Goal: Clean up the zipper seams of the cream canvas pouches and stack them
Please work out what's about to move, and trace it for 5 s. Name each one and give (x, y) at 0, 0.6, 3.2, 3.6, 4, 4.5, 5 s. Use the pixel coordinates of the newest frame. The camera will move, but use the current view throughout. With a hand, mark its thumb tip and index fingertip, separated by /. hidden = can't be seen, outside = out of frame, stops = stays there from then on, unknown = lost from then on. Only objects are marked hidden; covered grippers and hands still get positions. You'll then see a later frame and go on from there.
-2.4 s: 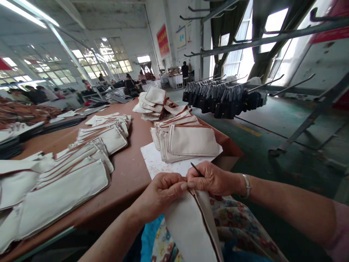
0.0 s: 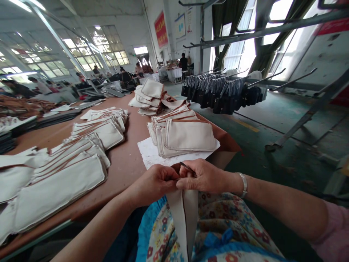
cream canvas pouch with brown trim: (183, 215) (184, 215) (165, 96) (171, 106) stops
cream canvas pouch with brown trim: (190, 136) (190, 136) (190, 136) (190, 136) (190, 136) (195, 143) (205, 170)
red-handled metal pick tool: (195, 175) hidden hidden hidden hidden (196, 124) (193, 135)
left hand: (182, 186)/(182, 191) (181, 175)/(175, 190) unknown
right hand: (181, 184)/(188, 181) (189, 188)/(185, 190) (168, 83)/(171, 86) (196, 127)/(196, 121) (202, 126)/(202, 124) (198, 127)/(201, 128) (201, 122)/(200, 122)

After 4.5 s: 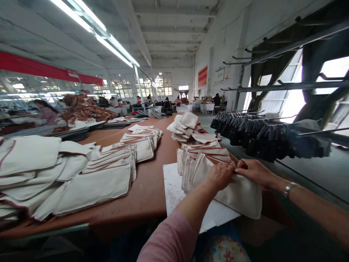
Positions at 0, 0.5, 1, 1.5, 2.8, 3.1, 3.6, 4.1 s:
cream canvas pouch with brown trim: (229, 188) (244, 237) outside outside outside outside outside outside
red-handled metal pick tool: (234, 167) (233, 180) (230, 208) (219, 219) hidden hidden (231, 247) (243, 246)
left hand: (236, 181)/(233, 170) (231, 217)/(233, 220) (204, 247)/(200, 247) (191, 236)/(197, 223) (201, 226)/(202, 245) (208, 246)/(198, 254) (211, 255)/(196, 259) (207, 259)/(197, 261)
right hand: (237, 171)/(241, 173) (241, 165)/(239, 165) (221, 207)/(201, 194) (205, 229)/(206, 227) (214, 252)/(206, 250) (217, 260)/(209, 254) (211, 255)/outside (224, 243)/(230, 253)

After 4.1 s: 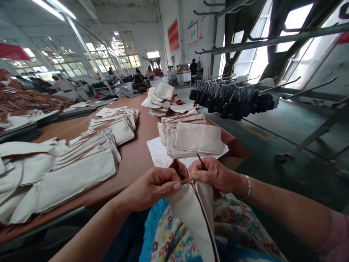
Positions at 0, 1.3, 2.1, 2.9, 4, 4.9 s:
cream canvas pouch with brown trim: (195, 217) (192, 211) (195, 205) (199, 215) (202, 216) (206, 220)
red-handled metal pick tool: (207, 173) (204, 167) (202, 167) hidden (214, 174) (212, 179)
left hand: (182, 189)/(177, 194) (193, 191)/(189, 188) (191, 179)/(188, 184) (198, 183)/(193, 189) (192, 179)/(189, 188) (187, 184)/(188, 188)
right hand: (193, 176)/(199, 181) (192, 178)/(190, 174) (191, 178)/(192, 175) (205, 192)/(197, 191) (202, 179)/(206, 184) (196, 190)/(193, 189)

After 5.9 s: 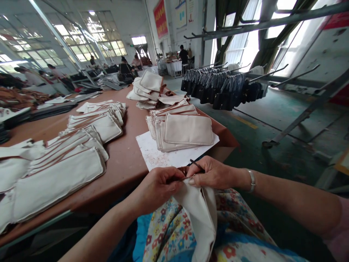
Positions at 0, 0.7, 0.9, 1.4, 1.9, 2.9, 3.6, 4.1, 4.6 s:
cream canvas pouch with brown trim: (199, 215) (199, 213) (200, 214) (197, 215) (194, 209) (189, 195) (175, 71) (169, 99) (169, 99)
red-handled metal pick tool: (202, 169) (204, 171) (204, 171) (203, 172) (204, 165) (194, 153) (182, 119) (178, 107) (220, 129)
left hand: (185, 185)/(187, 188) (186, 177)/(178, 193) (187, 180)/(182, 192) (185, 191)/(184, 187) (181, 183)/(178, 190) (172, 171)/(173, 179) unknown
right hand: (190, 185)/(190, 188) (188, 179)/(194, 185) (189, 183)/(190, 186) (188, 182)/(192, 184) (188, 168)/(193, 175) (183, 170)/(182, 161) (180, 61)/(178, 60) (167, 99)/(166, 100) (213, 118)/(214, 118)

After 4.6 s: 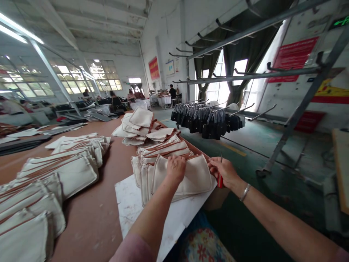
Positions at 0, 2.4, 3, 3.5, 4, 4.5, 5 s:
cream canvas pouch with brown trim: (184, 176) outside outside outside outside outside outside
red-handled metal pick tool: (220, 175) outside outside (206, 253) (208, 258) outside outside
left hand: (184, 167)/(186, 163) outside outside outside outside outside outside
right hand: (211, 161)/(211, 161) outside outside outside outside outside outside

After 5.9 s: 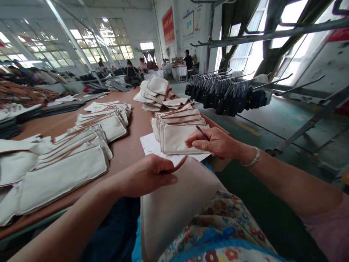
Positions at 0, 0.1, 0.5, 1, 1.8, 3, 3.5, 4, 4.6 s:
cream canvas pouch with brown trim: (174, 204) (164, 217) (174, 206) (190, 203) (195, 202) (195, 207) (197, 208) (196, 206) (198, 203)
red-handled metal pick tool: (209, 141) (206, 146) (198, 163) (191, 163) (202, 166) (200, 172) (208, 172) (207, 170) (209, 168)
left hand: (179, 182)/(169, 188) (185, 177)/(177, 184) (163, 190)/(167, 184) (187, 184)/(183, 185) (188, 178)/(185, 183) (189, 181)/(189, 186) (194, 179)/(187, 191) (193, 178)/(183, 189) (189, 181)/(184, 190)
right hand: (191, 150)/(188, 147) (178, 179)/(171, 160) (187, 175)/(190, 173) (185, 176)/(185, 172) (189, 170)/(195, 173) (194, 175)/(192, 179) (198, 178)/(195, 176) (195, 183)/(200, 184) (196, 181)/(202, 182)

